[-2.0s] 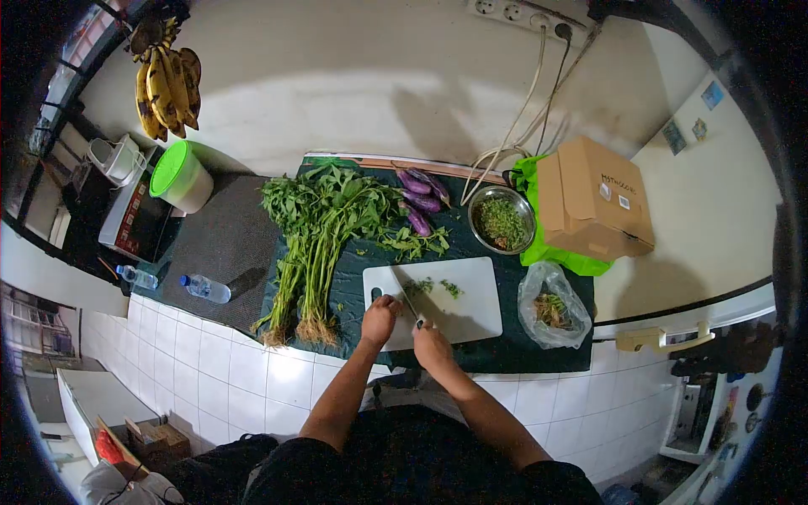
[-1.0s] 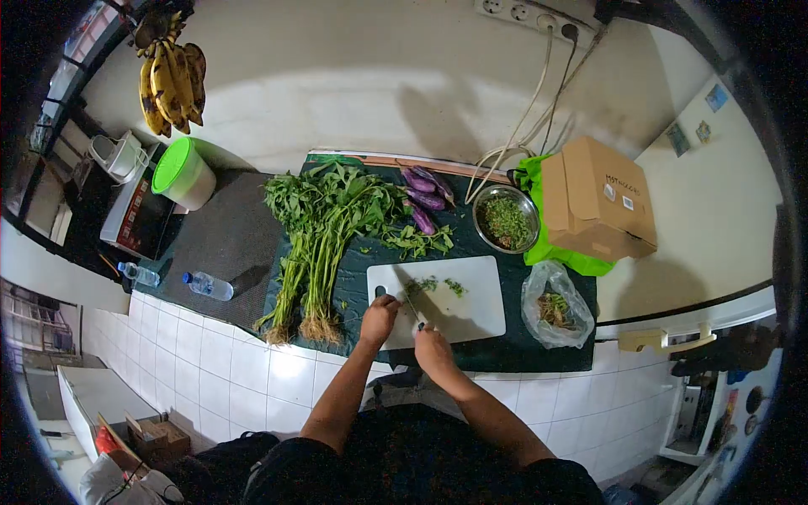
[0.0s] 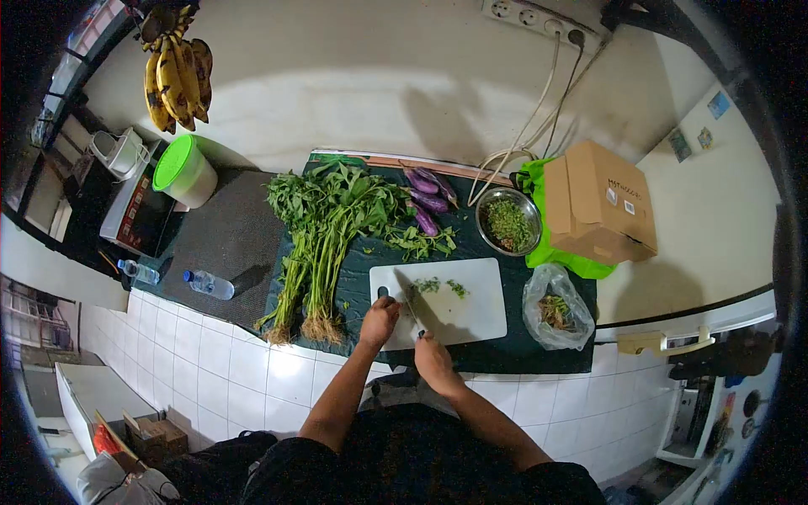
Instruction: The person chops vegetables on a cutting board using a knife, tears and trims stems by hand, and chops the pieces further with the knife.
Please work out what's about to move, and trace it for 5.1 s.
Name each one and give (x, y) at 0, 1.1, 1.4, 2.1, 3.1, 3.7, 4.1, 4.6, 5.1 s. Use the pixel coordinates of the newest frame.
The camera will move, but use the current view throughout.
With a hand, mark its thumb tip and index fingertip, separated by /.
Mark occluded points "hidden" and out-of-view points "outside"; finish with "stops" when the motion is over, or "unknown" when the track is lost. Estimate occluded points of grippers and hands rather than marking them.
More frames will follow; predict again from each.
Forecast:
kitchen knife with black handle: (414, 317) (410, 312) (430, 314) (439, 313) (449, 323) (443, 309) stops
pile of chopped greens: (441, 287) (441, 287) (447, 287) (457, 288) stops
small bundle of green stems: (404, 302) (403, 304) (409, 302) (422, 298) (436, 298) stops
left hand: (395, 313)/(400, 305) (396, 312)/(400, 307) (399, 311)/(401, 306) (414, 309)/(420, 303) (425, 307)/(432, 300) stops
right hand: (417, 339)/(424, 342) (415, 336)/(423, 337) (429, 343)/(437, 345) (442, 341)/(450, 344) (445, 353)/(457, 349) (445, 331)/(453, 332) (442, 333)/(449, 333) stops

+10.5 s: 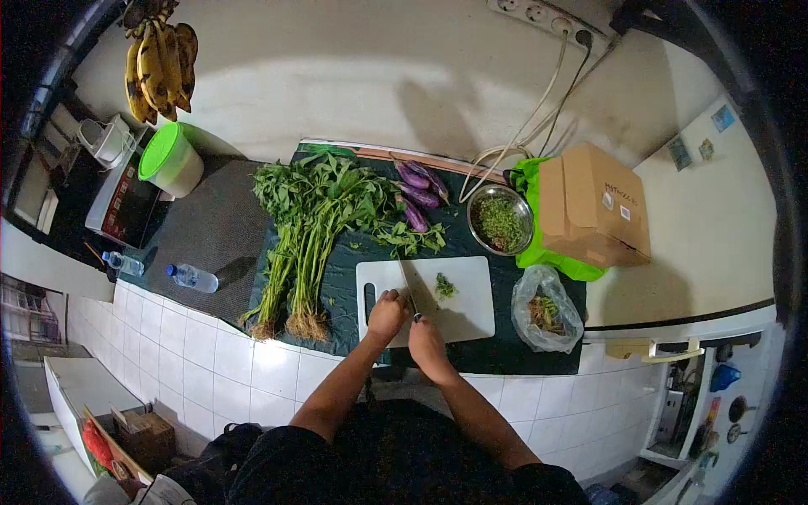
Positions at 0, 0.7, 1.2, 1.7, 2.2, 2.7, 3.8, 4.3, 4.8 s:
kitchen knife with black handle: (413, 303) (413, 303) (411, 300) (411, 304) (409, 305) (436, 307) (412, 328) (462, 312) (482, 322)
left hand: (405, 309)/(404, 303) (407, 306)/(403, 303) (407, 304)/(404, 301) (405, 305)/(402, 301) (405, 304)/(403, 301) (416, 306)/(418, 298) (362, 311)/(361, 305) (377, 312)/(365, 307) (377, 304)/(373, 308)
right hand: (414, 321)/(419, 325) (413, 321)/(416, 324) (414, 316)/(418, 320) (412, 323)/(417, 326) (408, 326)/(413, 326) (437, 337)/(442, 340) (430, 344)/(439, 340) (474, 339)/(481, 338) (497, 344)/(504, 339)

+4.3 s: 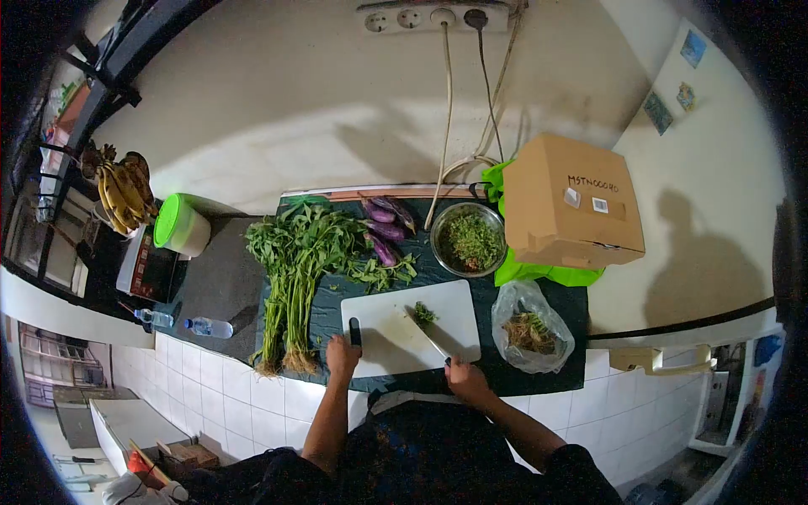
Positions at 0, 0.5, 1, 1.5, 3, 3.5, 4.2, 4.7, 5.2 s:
kitchen knife with black handle: (433, 341) (449, 349) (421, 350) (449, 292) (476, 264) (474, 251) (470, 272) (466, 288) (418, 345)
white cutting board: (412, 328) (411, 332) (402, 324) (409, 286) (411, 296) (414, 301) (418, 293) (400, 349) (409, 332)
pile of chopped greens: (423, 313) (427, 315) (422, 307) (432, 269) hidden hidden hidden hidden hidden
left hand: (353, 347)/(343, 343) (344, 342)/(344, 345) (321, 328)/(324, 335) (337, 271)/(336, 283) (340, 293)/(339, 300) (342, 304)/(345, 309) (347, 299)/(350, 307) (324, 353)/(330, 359) (346, 347)/(345, 348)
right hand: (446, 367)/(456, 364) (465, 372)/(475, 365) (452, 369)/(464, 361) (470, 304)/(481, 306) (485, 289)/(496, 295) (483, 253)/(475, 270) (493, 286)/(496, 299) (483, 314)/(495, 319) (438, 363)/(449, 355)

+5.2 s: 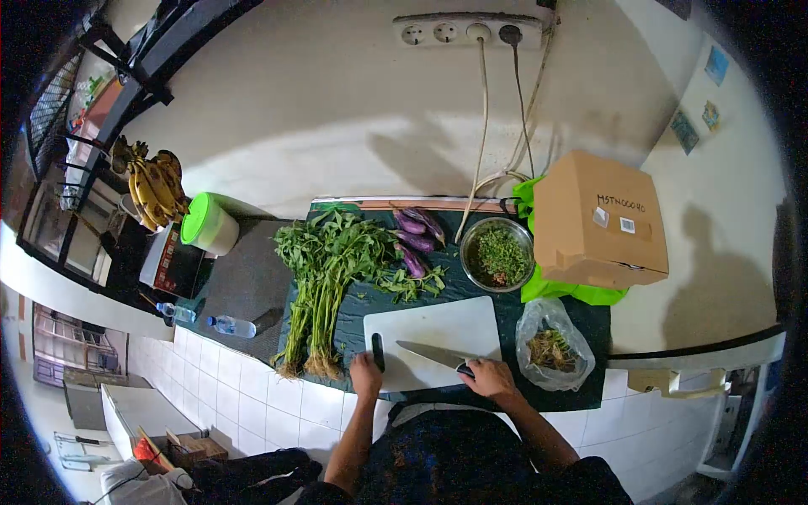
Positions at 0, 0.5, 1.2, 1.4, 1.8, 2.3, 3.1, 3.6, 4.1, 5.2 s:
leafy green sprig: hidden hidden hidden (409, 278) (413, 280) (401, 288) (406, 340) (425, 349) (419, 345) (409, 356)
left hand: (370, 355)/(369, 356) (417, 292)/(418, 286) (416, 288)/(416, 286) (414, 293)/(416, 291) (423, 296)/(425, 291) (392, 279)/(393, 279) (361, 329)/(363, 327) (415, 358)/(436, 361) (403, 339)/(411, 334) (393, 345)/(396, 335)
right hand: (461, 376)/(472, 368) (476, 369)/(483, 356) (477, 371)/(483, 353) (476, 371)/(483, 353) (475, 372)/(483, 354) (475, 370)/(483, 354) (416, 341)/(416, 333) (433, 348)/(428, 344) (418, 361)/(420, 349) (422, 361)/(415, 352)

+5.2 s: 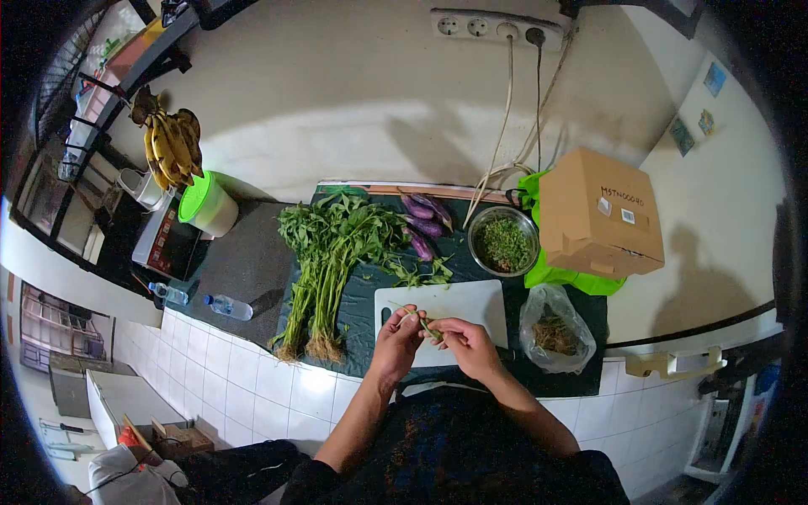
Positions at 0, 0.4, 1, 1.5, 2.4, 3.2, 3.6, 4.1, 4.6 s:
leafy green sprig: (428, 328) (426, 331) (432, 319) (431, 319) (426, 321) (431, 323) (439, 333) (441, 323) (445, 312)
left hand: (412, 317)/(414, 308) (414, 318)/(415, 307) (423, 322)/(423, 316) (423, 321)/(422, 311) (418, 319)/(410, 302) (434, 347)/(437, 338) (434, 342)/(436, 333) (432, 327)/(434, 322) (434, 313)/(438, 307)
right hand: (442, 332)/(435, 324) (439, 342)/(432, 327) (436, 349)/(431, 340) (441, 331)/(440, 324) (443, 328)/(445, 321) (448, 327)/(458, 336) (447, 327)/(459, 339) (449, 319)/(458, 333) (453, 308)/(459, 313)

